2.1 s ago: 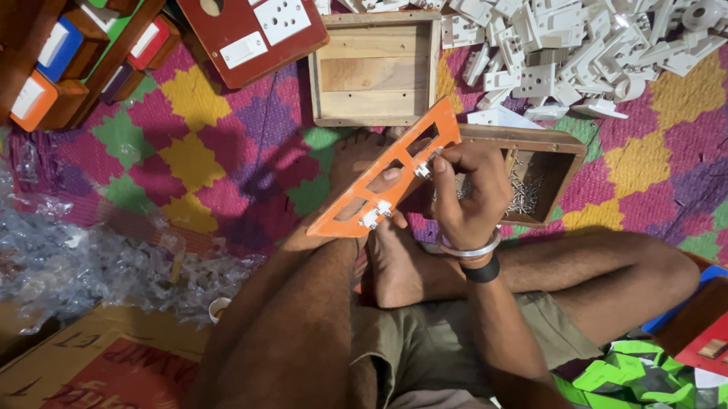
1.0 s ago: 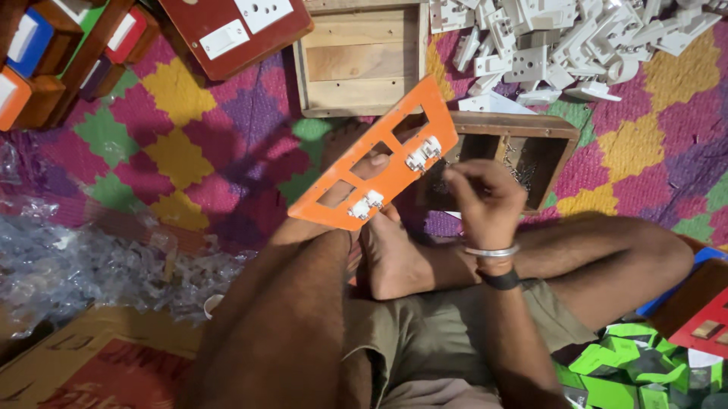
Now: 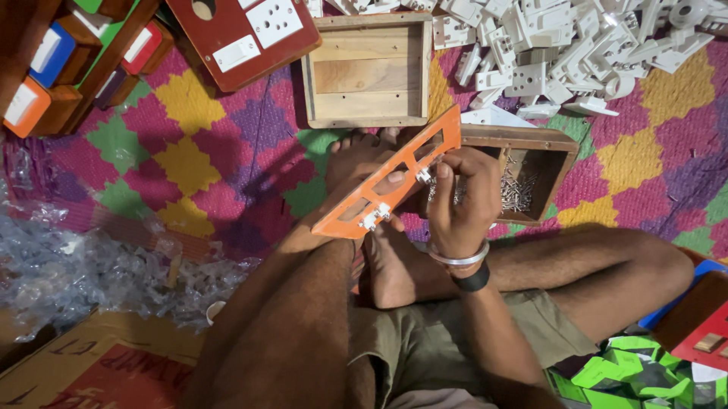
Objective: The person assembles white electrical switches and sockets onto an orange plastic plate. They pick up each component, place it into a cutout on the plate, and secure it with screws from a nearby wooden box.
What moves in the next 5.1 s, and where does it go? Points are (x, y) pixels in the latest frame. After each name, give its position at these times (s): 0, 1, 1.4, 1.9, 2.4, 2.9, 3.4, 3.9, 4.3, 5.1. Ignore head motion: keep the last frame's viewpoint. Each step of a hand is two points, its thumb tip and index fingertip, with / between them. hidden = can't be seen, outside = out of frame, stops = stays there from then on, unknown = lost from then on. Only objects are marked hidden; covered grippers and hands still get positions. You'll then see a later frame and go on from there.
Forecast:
orange plastic switch plate: (390, 180) (385, 171) (385, 170) (390, 174) (392, 180) (394, 180) (395, 185) (392, 179) (378, 155) (376, 157)
left hand: (409, 173)/(419, 155) (412, 171)/(400, 135) (407, 178)/(403, 137) (410, 171)/(401, 133) (409, 194)/(409, 175) (408, 199)/(413, 179) (408, 184)/(407, 159) (409, 183)/(411, 158) (409, 180)/(410, 152) (397, 176)/(402, 146)
right hand: (445, 161)/(449, 160) (445, 179)/(452, 172) (444, 186)/(438, 181) (464, 179)/(465, 175) (449, 167)/(448, 160) (446, 164)/(452, 157) (460, 150)/(464, 153) (445, 154)/(457, 149) (434, 182)/(447, 175) (447, 176)/(448, 167)

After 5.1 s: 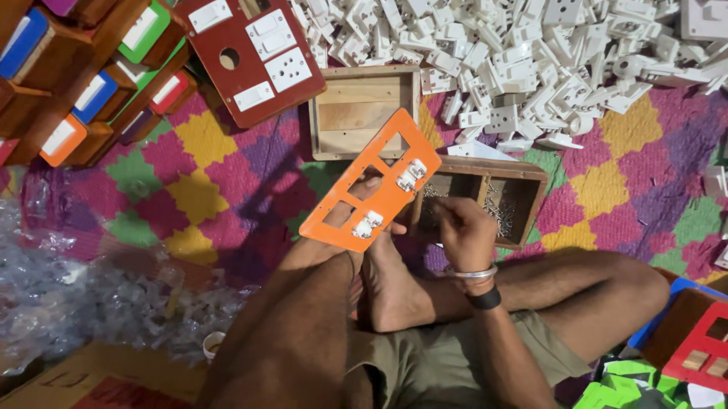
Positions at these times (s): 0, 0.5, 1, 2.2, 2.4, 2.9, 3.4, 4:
orange plastic switch plate: (373, 185) (375, 187) (378, 178) (412, 150) (413, 152) (412, 155) (411, 161) (448, 179)
left hand: (392, 202)/(396, 176) (387, 193)/(395, 166) (386, 180)/(397, 155) (417, 145)/(433, 134) (416, 149)/(427, 145) (413, 154)/(423, 153) (415, 158)/(421, 153) (432, 181)/(429, 151)
right hand: (437, 203)/(438, 195) (426, 182)/(425, 174) (421, 179)/(423, 168) (440, 147)/(451, 144) (441, 149)/(449, 143) (436, 152)/(443, 146) (449, 143)/(462, 141) (503, 135)/(516, 124)

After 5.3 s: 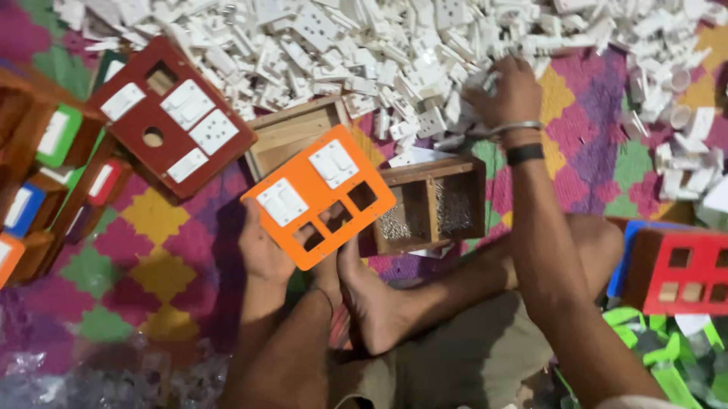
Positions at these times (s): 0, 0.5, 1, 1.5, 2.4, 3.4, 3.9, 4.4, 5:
orange plastic switch plate: (320, 195) (366, 158) (369, 158) (364, 152) (352, 138) (362, 153) stops
white five-pin socket: hidden (365, 203) (354, 201) (352, 191) (341, 189) (349, 196) (353, 201) (348, 204) (345, 205)
left hand: (244, 201)/(284, 178) (295, 169)/(324, 144) (301, 161)/(332, 139) (281, 136)/(321, 115) (273, 148)/(305, 122) (283, 142)/(313, 125) (289, 162)/(321, 139) (286, 166)/(318, 143) (272, 172)/(311, 142)
right hand: (457, 78)/(490, 53) (385, 204)/(382, 192) (374, 208)/(384, 197) unknown

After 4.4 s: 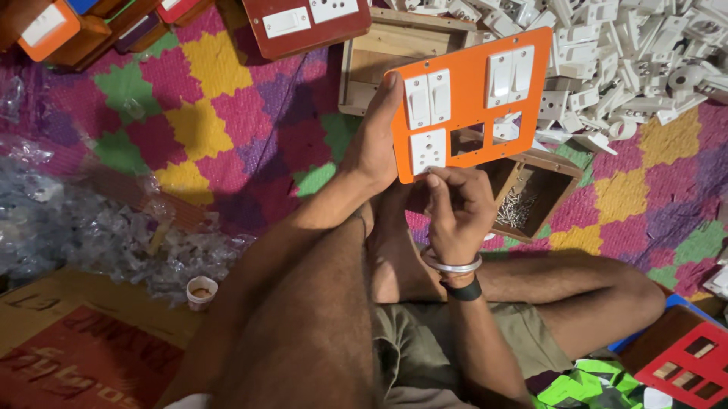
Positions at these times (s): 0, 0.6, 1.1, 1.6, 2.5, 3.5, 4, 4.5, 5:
orange plastic switch plate: (470, 105) (465, 101) (447, 115) (465, 128) (472, 118) (524, 85) (420, 88) (448, 87) (467, 98)
white five-pin socket: (428, 151) (424, 150) (417, 158) (426, 166) (427, 161) (469, 115) (377, 91) (407, 91) (423, 110)
left hand: (389, 80)/(429, 71) (372, 78)/(422, 66) (373, 86)/(420, 79) (392, 96)/(428, 90) (395, 97)/(432, 92) (439, 139)/(452, 116) (364, 108)/(366, 85) (393, 109)/(398, 92) (409, 127)/(413, 104)
right hand: (436, 177)/(440, 174) (491, 184)/(498, 184) (510, 205)/(517, 202) (485, 190)/(484, 187) (437, 151)/(461, 157) (575, 76)/(574, 68) (463, 182)/(466, 166) (451, 194)/(449, 182) (460, 146)/(464, 141)

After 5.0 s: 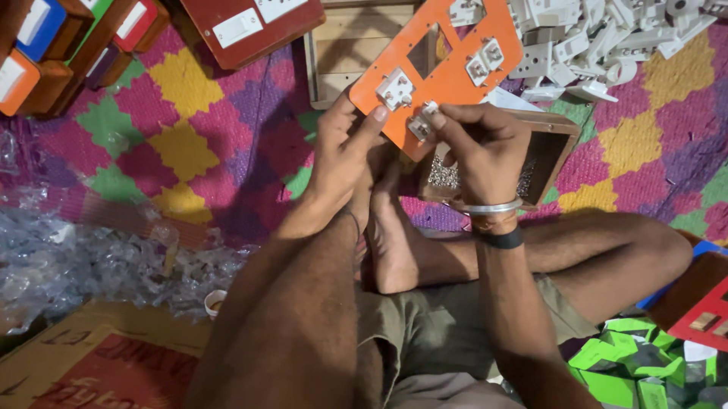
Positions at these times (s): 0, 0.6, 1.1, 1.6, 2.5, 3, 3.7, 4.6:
white five-pin socket: (395, 90) (405, 93) (404, 92) (397, 91) (395, 98) (393, 105) (393, 102) (407, 104)
left hand: (383, 110)/(385, 85) (392, 113)/(395, 92) (392, 114)/(393, 89) (384, 113)/(386, 89) (383, 118)/(382, 90) (381, 122)/(381, 100) (379, 117)/(380, 92) (392, 124)/(395, 97)
right hand: (440, 121)/(445, 115) (428, 112)/(430, 107) (422, 111)/(425, 110) (414, 116)/(422, 109) (406, 116)/(420, 111) (394, 129)/(421, 123) (400, 139)/(432, 130) (461, 163)/(469, 156)

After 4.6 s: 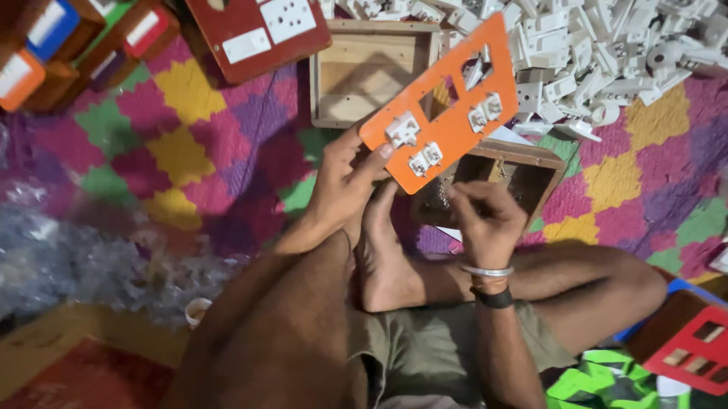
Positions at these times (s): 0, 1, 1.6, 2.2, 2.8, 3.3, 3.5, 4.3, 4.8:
orange plastic switch plate: (444, 106) (476, 121) (477, 118) (483, 111) (490, 108) (510, 110) (464, 116) (387, 143) (419, 134)
white five-pin socket: (403, 131) (420, 152) (420, 153) (431, 150) (431, 151) (442, 134) (420, 154) (361, 180) (385, 176)
narrow white switch: hidden hidden hidden hidden hidden hidden hidden outside (419, 165)
left hand: (388, 149)/(392, 124) (408, 163)/(410, 125) (406, 165)/(412, 123) (408, 166)/(419, 127) (410, 164)/(429, 118) (406, 164)/(435, 140) (394, 165)/(404, 141) (325, 124)/(366, 116) (353, 119)/(381, 110)
right hand: (451, 190)/(459, 184) (433, 143)/(437, 136) (435, 133)/(446, 134) (451, 130)/(472, 136) (454, 133)/(477, 143) (496, 135)/(506, 134) (502, 140)/(508, 133) outside (420, 185)/(436, 149)

